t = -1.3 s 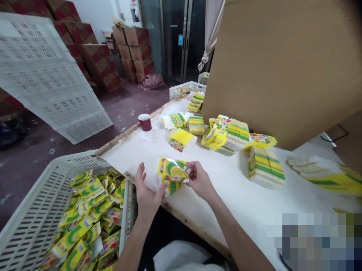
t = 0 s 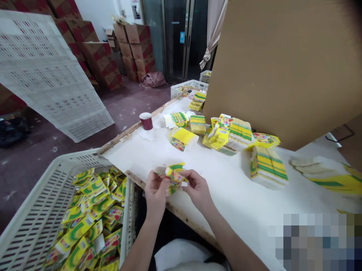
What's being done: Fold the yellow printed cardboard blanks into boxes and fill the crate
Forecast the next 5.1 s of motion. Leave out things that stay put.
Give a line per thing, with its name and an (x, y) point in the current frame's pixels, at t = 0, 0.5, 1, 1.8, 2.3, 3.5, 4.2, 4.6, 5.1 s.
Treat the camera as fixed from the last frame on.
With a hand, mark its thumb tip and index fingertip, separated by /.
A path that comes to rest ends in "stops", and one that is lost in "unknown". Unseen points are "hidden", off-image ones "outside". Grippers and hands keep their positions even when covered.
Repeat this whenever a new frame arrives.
yellow printed cardboard box: (173, 177) (173, 183) (179, 190) (176, 187) (176, 188) (104, 204) stops
yellow printed cardboard box: hidden hidden (173, 169) (173, 169) (173, 169) (174, 172) (170, 179) (169, 186) (178, 191)
left hand: (168, 178)/(165, 172) (177, 197)/(169, 168) (179, 200)/(180, 181) (174, 195)/(175, 174) (175, 196)/(177, 178) (166, 187)/(148, 164) (169, 180)/(166, 173) (178, 199)/(160, 161) (181, 195)/(179, 174)
right hand: (176, 187)/(179, 179) (187, 185)/(176, 184) (182, 183)/(176, 168) (187, 188)/(174, 184) (179, 200)/(173, 185) (187, 180)/(186, 167) (178, 188)/(181, 184) (188, 183)/(177, 188) (184, 180)/(190, 160)

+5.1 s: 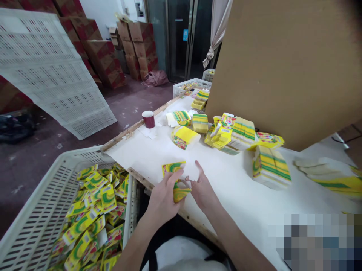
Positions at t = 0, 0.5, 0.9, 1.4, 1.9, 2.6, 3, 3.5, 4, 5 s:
yellow printed cardboard box: (180, 189) (175, 187) (175, 184) (163, 182) hidden hidden hidden hidden hidden hidden
yellow printed cardboard box: (173, 169) (173, 169) (173, 169) (173, 171) (174, 173) (166, 180) (171, 179) (185, 193) (178, 186) hidden
left hand: (182, 193)/(181, 172) (178, 192)/(181, 174) (175, 193)/(172, 175) (157, 191)/(152, 175) (167, 184)/(152, 162) unknown
right hand: (186, 178)/(192, 158) (178, 193)/(171, 174) (186, 189)/(175, 180) (176, 191)/(182, 160) (190, 181)/(184, 168) (172, 194)/(172, 180) (189, 180)/(178, 178) (185, 183)/(181, 165) (185, 187)/(175, 175) (187, 179)/(183, 164)

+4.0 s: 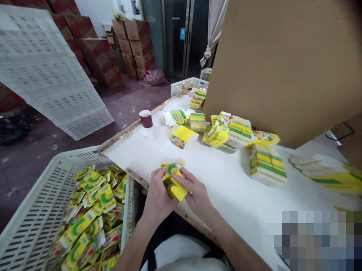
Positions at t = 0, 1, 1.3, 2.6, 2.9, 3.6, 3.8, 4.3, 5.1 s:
yellow printed cardboard box: (171, 167) (171, 167) (170, 174) (164, 175) (162, 186) (171, 178) (171, 175) (183, 186) (180, 188)
right hand: (183, 186)/(173, 174) (186, 177)/(181, 163) (188, 180)/(179, 166) (180, 188)/(182, 168) (176, 198)/(177, 173) (181, 188)/(177, 178) (189, 179)/(180, 176) (191, 178)/(196, 158) (184, 194)/(174, 184)

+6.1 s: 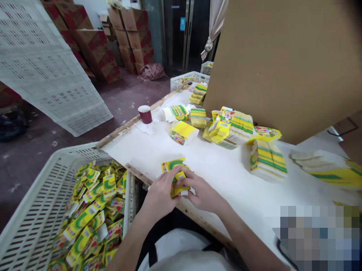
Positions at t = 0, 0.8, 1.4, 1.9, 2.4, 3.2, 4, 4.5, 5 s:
yellow printed cardboard box: (173, 166) (173, 166) (182, 169) (173, 190) (194, 212) (201, 241) (171, 224) (163, 213) hidden
left hand: (174, 192)/(179, 167) (138, 185)/(122, 167) (178, 179)/(176, 159) (159, 173)/(164, 165) (167, 186)/(170, 181) (187, 205)/(179, 182) (172, 205)/(168, 187) (163, 202)/(161, 185) (147, 195)/(142, 179)
right hand: (189, 192)/(176, 190) (192, 174)/(183, 162) (191, 176)/(185, 168) (177, 194)/(180, 185) (182, 201)/(183, 193) (192, 192)/(187, 174) (178, 206)/(170, 188) (171, 203)/(171, 174) (195, 176)/(184, 166)

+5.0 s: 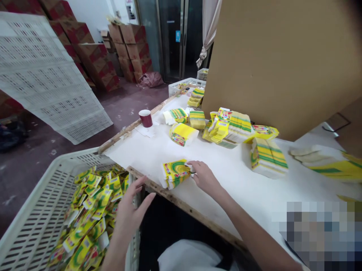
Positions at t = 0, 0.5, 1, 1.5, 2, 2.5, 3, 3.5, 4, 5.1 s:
yellow printed cardboard box: (176, 169) (177, 167) (154, 191) (165, 194) (171, 194) (175, 189) (184, 207) (177, 205) (174, 200) (124, 193)
left hand: (151, 194)/(145, 179) (166, 190)/(155, 175) (140, 189)/(160, 179) (168, 196)/(163, 186) (166, 192)/(164, 187) (155, 200)/(150, 175) (186, 210)/(179, 186) (180, 205)/(170, 183) (175, 207)/(169, 184) (141, 198)/(121, 182)
right hand: (197, 175)/(186, 165) (194, 176)/(186, 164) (169, 218)/(168, 198) (179, 196)/(177, 190) (178, 205)/(182, 192) (188, 194)/(186, 195) (184, 193)/(185, 171) (179, 205)/(169, 188) (183, 207)/(172, 200) (179, 190)/(176, 166)

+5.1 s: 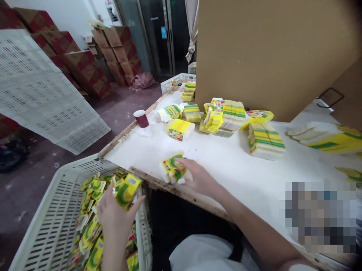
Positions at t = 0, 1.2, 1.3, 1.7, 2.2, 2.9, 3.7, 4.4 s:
yellow printed cardboard box: (128, 190) (107, 208) (107, 208) (107, 208) (107, 208) (107, 208) hidden hidden
yellow printed cardboard box: (174, 166) (159, 189) (160, 188) (171, 190) (176, 194) (171, 193) (117, 195) hidden
yellow printed cardboard box: hidden (177, 163) (177, 163) (177, 163) (177, 163) (177, 163) (176, 164) (149, 195)
left hand: (145, 194)/(124, 181) (156, 189)/(152, 186) (152, 189)/(150, 184) (179, 202)/(167, 179) (179, 199)/(173, 183) (174, 202)/(168, 183) (139, 196)/(112, 186) (122, 197)/(145, 183)
right hand: (181, 182)/(175, 159) (175, 191)/(169, 188) (181, 185)/(173, 185) (178, 192)/(171, 187) (174, 192)/(168, 176) (184, 193)/(174, 193) (186, 171)/(180, 153) (162, 225)/(159, 195)

